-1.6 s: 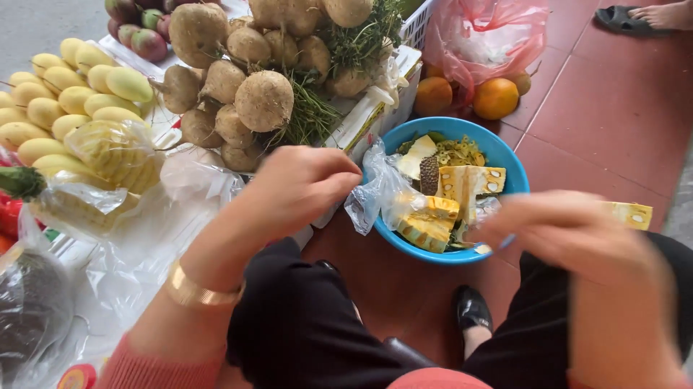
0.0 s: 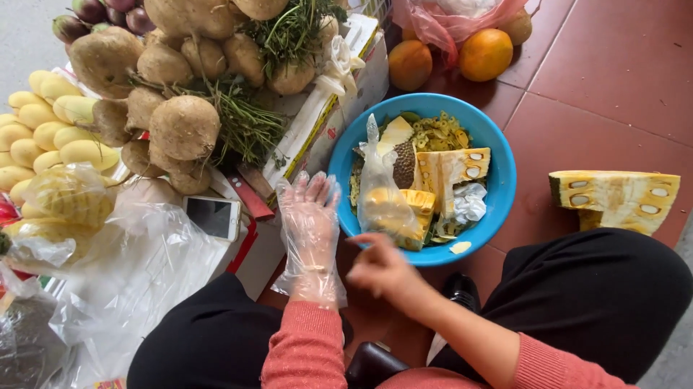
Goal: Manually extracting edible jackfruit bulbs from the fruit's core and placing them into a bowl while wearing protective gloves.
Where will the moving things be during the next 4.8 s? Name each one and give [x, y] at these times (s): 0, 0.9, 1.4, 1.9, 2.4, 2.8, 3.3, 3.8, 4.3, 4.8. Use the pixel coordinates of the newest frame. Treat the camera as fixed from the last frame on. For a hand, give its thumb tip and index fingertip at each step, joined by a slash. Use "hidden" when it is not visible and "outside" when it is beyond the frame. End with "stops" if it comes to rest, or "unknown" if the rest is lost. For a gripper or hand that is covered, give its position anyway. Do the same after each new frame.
peeled yellow jackfruit chunk: [405, 216] [405, 216] [405, 216] [405, 216] [405, 216] [403, 216] [399, 213] [401, 220] [387, 215] [329, 183]
ridged yellow jackfruit half-chunk: hidden hidden hidden hidden hidden hidden hidden hidden [435, 215] [434, 139]
left hand: [282, 186]/[303, 175] [374, 233]/[372, 242] [410, 264]/[415, 268] [394, 235]/[397, 225] [384, 210]/[381, 197] [387, 212]/[382, 205] [386, 208]/[388, 197] [394, 215]/[397, 198] [391, 218]/[400, 190] [318, 189]/[321, 179]
right hand: [360, 272]/[356, 240] [396, 232]/[385, 226] [394, 190]/[376, 175] [439, 137]/[437, 105] [425, 200]/[417, 169] [414, 222]/[412, 197] [408, 216]/[408, 192] [414, 220]/[406, 192] [429, 209]/[405, 185] [450, 133]/[435, 101]

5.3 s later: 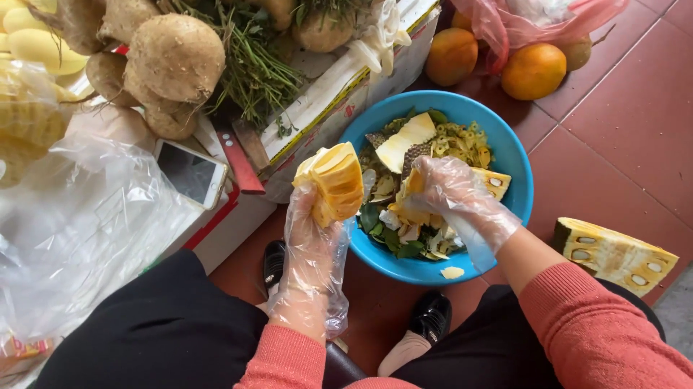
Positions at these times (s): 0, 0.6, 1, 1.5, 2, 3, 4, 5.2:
peeled yellow jackfruit chunk: [331, 182] [402, 207] [429, 243] [432, 248] [353, 212] [389, 221] [366, 217] [411, 239]
ridged yellow jackfruit half-chunk: [413, 196] hidden hidden hidden [414, 255] [414, 255] [414, 255] hidden
small golden jackfruit piece: hidden hidden hidden [491, 249] [505, 201] [452, 183] stops
small pale jackfruit piece: hidden hidden hidden hidden hidden [431, 232] [428, 210] [436, 210]
left hand: [315, 182]/[313, 164] [401, 235]/[370, 184] [445, 283]/[413, 216] [386, 293]/[409, 230] [339, 218]/[345, 195] [353, 211]/[376, 198] [347, 226]/[370, 193] [412, 284]/[419, 208]
right hand: [407, 193]/[414, 166] [429, 257]/[438, 161] [430, 289]/[440, 217] [468, 262]/[467, 194] [480, 210]/[498, 173] [418, 264]/[428, 187] [422, 224]/[433, 197] [436, 269]/[440, 254]

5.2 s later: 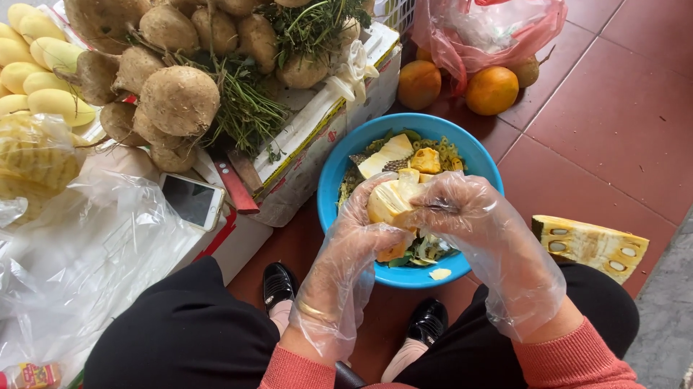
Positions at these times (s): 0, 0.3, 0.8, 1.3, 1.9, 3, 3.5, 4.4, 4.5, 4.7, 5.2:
peeled yellow jackfruit chunk: [392, 207] [392, 207] [393, 206] [393, 202] [393, 215] [389, 211] [391, 212] [391, 223] [388, 222] [352, 223] [372, 231]
left hand: [393, 237]/[394, 179] [416, 240]/[397, 180] [434, 233]/[406, 176] [405, 237]/[399, 175] [361, 200]/[388, 184] [376, 189]/[383, 168] [385, 214]/[387, 178] [364, 223]/[382, 189] [352, 223]/[381, 183] [318, 221]/[364, 168] [350, 233]/[385, 196]
right hand: [412, 224]/[415, 212] [412, 216]/[414, 198] [412, 221]/[412, 214] [416, 224]/[416, 204] [433, 189]/[426, 185] [412, 217]/[406, 192] [424, 210]/[415, 190] [443, 186]/[441, 182] [436, 196]/[431, 190] [419, 195]/[418, 188] [432, 204]/[427, 192]

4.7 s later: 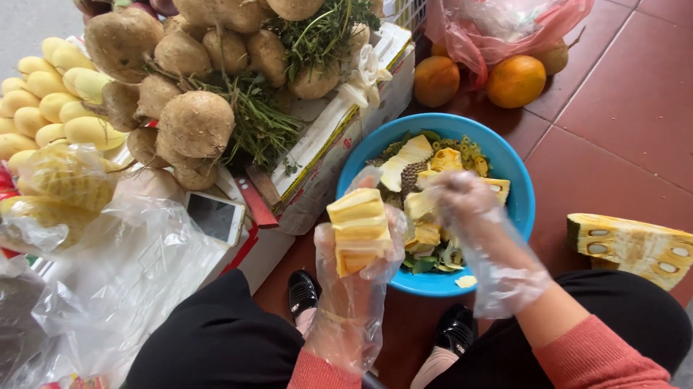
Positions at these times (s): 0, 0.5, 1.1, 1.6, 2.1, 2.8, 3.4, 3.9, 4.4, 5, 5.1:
peeled yellow jackfruit chunk: [360, 229] [379, 237] [392, 251] [392, 247] [403, 239] [386, 234] [402, 249] [395, 246] [391, 214] [407, 224] [406, 225]
left hand: [326, 228]/[370, 174] [356, 240]/[393, 201] [364, 257]/[416, 210] [371, 267]/[411, 197] [404, 266]/[406, 220] [385, 272]/[396, 194] [387, 246]/[407, 213] [356, 214]/[405, 213] [413, 226]/[379, 185] [421, 246]/[406, 204] [419, 232]/[406, 201]
right hand: [433, 196]/[432, 188] [441, 207]/[436, 195] [429, 254]/[422, 241] [435, 233]/[418, 220] [434, 214]/[434, 205] [425, 204]/[419, 188] [429, 249]/[415, 225] [435, 233]/[424, 214] [424, 240]/[415, 215] [452, 231]/[431, 205] [447, 231]/[426, 208]

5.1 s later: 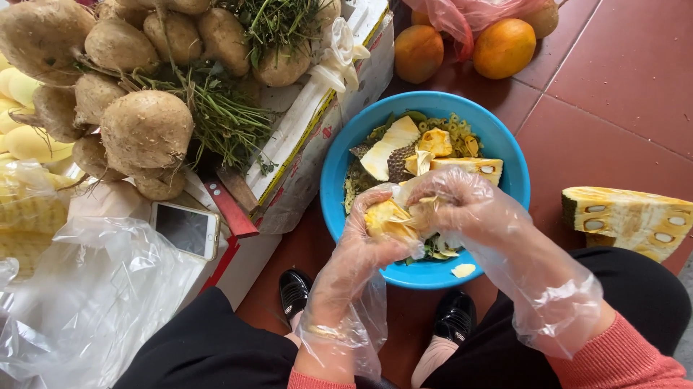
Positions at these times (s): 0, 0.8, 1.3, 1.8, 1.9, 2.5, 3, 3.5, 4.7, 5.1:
peeled yellow jackfruit chunk: [389, 219] [388, 220] [387, 216] [356, 206] [355, 207] [283, 202] [308, 209] [351, 211] [356, 216] [358, 218]
left hand: [402, 232]/[388, 191] [417, 247]/[395, 202] [416, 242]/[389, 194] [366, 223]/[332, 179] [357, 221]/[332, 177] [250, 232]/[253, 177] [284, 229]/[283, 176] [336, 226]/[326, 176] [346, 212]/[349, 179] [354, 212]/[362, 183]
right hand: [435, 223]/[410, 198] [411, 229]/[414, 219] [419, 218]/[410, 194] [407, 201]/[409, 199] [404, 204]/[406, 203] [396, 234]/[399, 221] [389, 197]/[384, 175] [376, 223]/[374, 190] [382, 223]/[373, 209] [378, 222]/[391, 222]

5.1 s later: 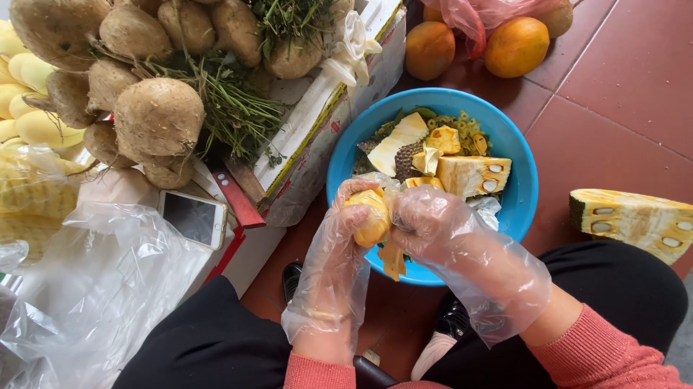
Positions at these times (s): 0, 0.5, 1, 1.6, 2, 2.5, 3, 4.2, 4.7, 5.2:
peeled yellow jackfruit chunk: [368, 216] [375, 216] [381, 222] [378, 222] [384, 220] [382, 229] [385, 224] [395, 212] [411, 218] [414, 218]
left hand: [364, 210]/[372, 181] [369, 203]/[373, 184] [376, 215]/[388, 191] [362, 212]/[381, 187] [375, 208]/[386, 194] [370, 228]/[388, 200] [369, 221]/[381, 167] [401, 255]/[375, 159] [423, 266]/[401, 174] [434, 255]/[417, 181]
right hand: [387, 221]/[400, 221] [380, 228]/[389, 223] [399, 233]/[391, 227] [396, 227]/[401, 230] [396, 234]/[407, 227] [401, 231]/[398, 210] [406, 231]/[395, 222] [430, 230]/[424, 220] [443, 233]/[436, 220] [438, 239]/[427, 210]

